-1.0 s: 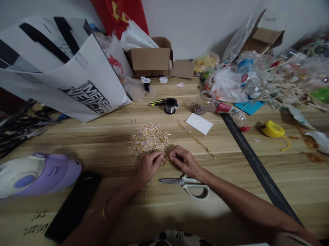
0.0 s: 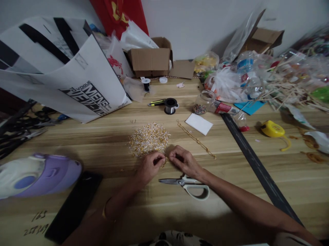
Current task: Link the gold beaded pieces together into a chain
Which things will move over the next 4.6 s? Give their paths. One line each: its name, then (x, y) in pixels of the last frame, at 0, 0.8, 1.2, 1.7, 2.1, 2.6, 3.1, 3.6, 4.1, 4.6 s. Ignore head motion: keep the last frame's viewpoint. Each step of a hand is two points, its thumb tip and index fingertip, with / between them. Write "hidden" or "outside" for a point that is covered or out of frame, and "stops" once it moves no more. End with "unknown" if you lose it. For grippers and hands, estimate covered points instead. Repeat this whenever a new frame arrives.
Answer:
left hand: (164, 159)/(166, 162) (165, 159)/(165, 163) (163, 160)/(164, 163) (165, 158)/(165, 162) (168, 159)/(165, 163) (167, 157)/(165, 160) (169, 158)/(167, 161) (170, 160)/(169, 165) stops

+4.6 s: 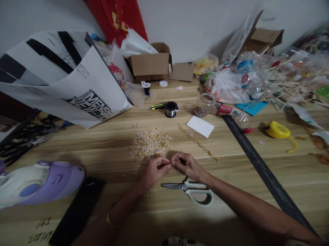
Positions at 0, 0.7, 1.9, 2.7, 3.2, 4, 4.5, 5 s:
white-handled scissors: (188, 188) (188, 188) (188, 188) (188, 188) (188, 188) (188, 188) (192, 191) (201, 181)
short gold beaded chain piece: (171, 163) (169, 163) (169, 164) (167, 167) (166, 170) (161, 171) stops
left hand: (173, 167)/(171, 166) (170, 161)/(169, 164) (167, 162)/(167, 166) (168, 169)/(168, 170) (166, 171)/(165, 173) (166, 170)/(164, 171) (167, 171)/(165, 171) (165, 171)/(166, 168)
right hand: (171, 162)/(173, 166) (171, 164)/(172, 165) (171, 162)/(174, 165) (168, 166)/(172, 168) (168, 168)/(172, 171) (195, 185)/(186, 170) (203, 202)/(185, 187) (205, 202)/(193, 179)

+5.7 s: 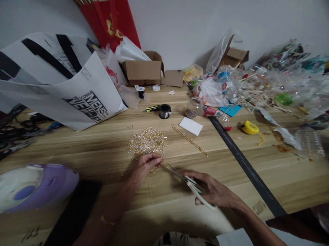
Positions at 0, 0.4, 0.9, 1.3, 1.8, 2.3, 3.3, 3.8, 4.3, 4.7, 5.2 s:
white-handled scissors: (189, 181) (185, 175) (183, 173) (179, 171) (178, 170) (178, 170) (176, 170) (176, 170) (179, 169) (181, 169) (182, 170)
left hand: (162, 160)/(162, 159) (162, 160)/(162, 160) (164, 164)/(165, 162) (165, 164)/(165, 164) (165, 163)/(166, 165) (165, 163)/(166, 165) (165, 163)/(166, 166) (166, 164)/(166, 166) (166, 164)/(166, 165) (165, 164)/(166, 163) (163, 160)/(162, 160)
right hand: (193, 206)/(182, 177) (189, 198)/(181, 174) (185, 186)/(177, 166) (182, 182)/(175, 166) (181, 179)/(174, 164) (181, 179)/(173, 165) (178, 179)/(172, 164) (179, 180)/(173, 164) (181, 177)/(175, 164) (184, 178)/(176, 163) (186, 179)/(178, 164)

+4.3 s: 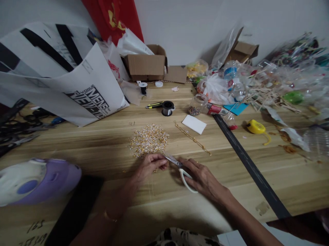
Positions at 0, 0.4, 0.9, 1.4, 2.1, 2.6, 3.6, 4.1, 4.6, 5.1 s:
left hand: (168, 162)/(168, 163) (168, 162)/(168, 161) (165, 158)/(164, 158) (165, 159)/(163, 158) (165, 158)/(163, 157) (162, 154)/(162, 155) (164, 157)/(163, 156) (162, 155)/(161, 155) (164, 156)/(162, 156) (165, 159)/(165, 158)

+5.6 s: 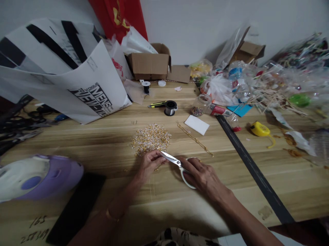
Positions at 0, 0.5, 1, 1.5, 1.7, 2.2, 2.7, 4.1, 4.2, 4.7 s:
white-handled scissors: (181, 166) (182, 165) (183, 166) (182, 167) (182, 167) (182, 166) (185, 165) (189, 179) stops
short gold beaded chain piece: (160, 163) (160, 162) (160, 163) (160, 163) (161, 163) (161, 164) (162, 162) (159, 156) (158, 157) (152, 158)
left hand: (168, 158)/(167, 158) (166, 156)/(166, 157) (166, 157)/(165, 157) (166, 157)/(165, 157) (167, 158)/(166, 157) (168, 159)/(168, 159) (168, 157)/(167, 158) (157, 152)/(156, 150) (155, 150)/(155, 147) (150, 150)/(149, 148)
right hand: (186, 171)/(178, 161) (184, 172)/(177, 159) (182, 175)/(177, 164) (182, 178)/(176, 164) (182, 178)/(177, 164) (183, 177)/(176, 163) (186, 174)/(179, 161) (162, 163)/(162, 166) (163, 164)/(161, 166) (161, 173)/(155, 172)

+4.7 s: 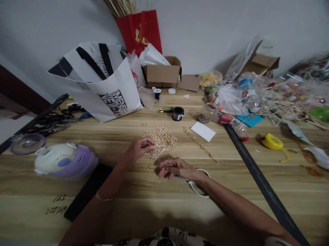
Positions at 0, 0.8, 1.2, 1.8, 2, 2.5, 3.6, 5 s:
short gold beaded chain piece: (157, 156) (157, 159) (164, 165) (159, 167) (159, 168) (162, 168) (169, 167) (176, 168)
left hand: (156, 148)/(155, 146) (160, 155)/(159, 153) (168, 164)/(169, 163) (158, 160)/(160, 161) (155, 165)/(155, 166) (152, 166)/(151, 171) (133, 164)/(132, 167) (173, 168)/(175, 170)
right hand: (164, 169)/(159, 169) (164, 182)/(159, 179) (164, 169)/(164, 164) (169, 159)/(166, 160) (171, 159)/(168, 160) (177, 160)/(174, 163) (175, 168)/(171, 167) (179, 166)/(177, 169)

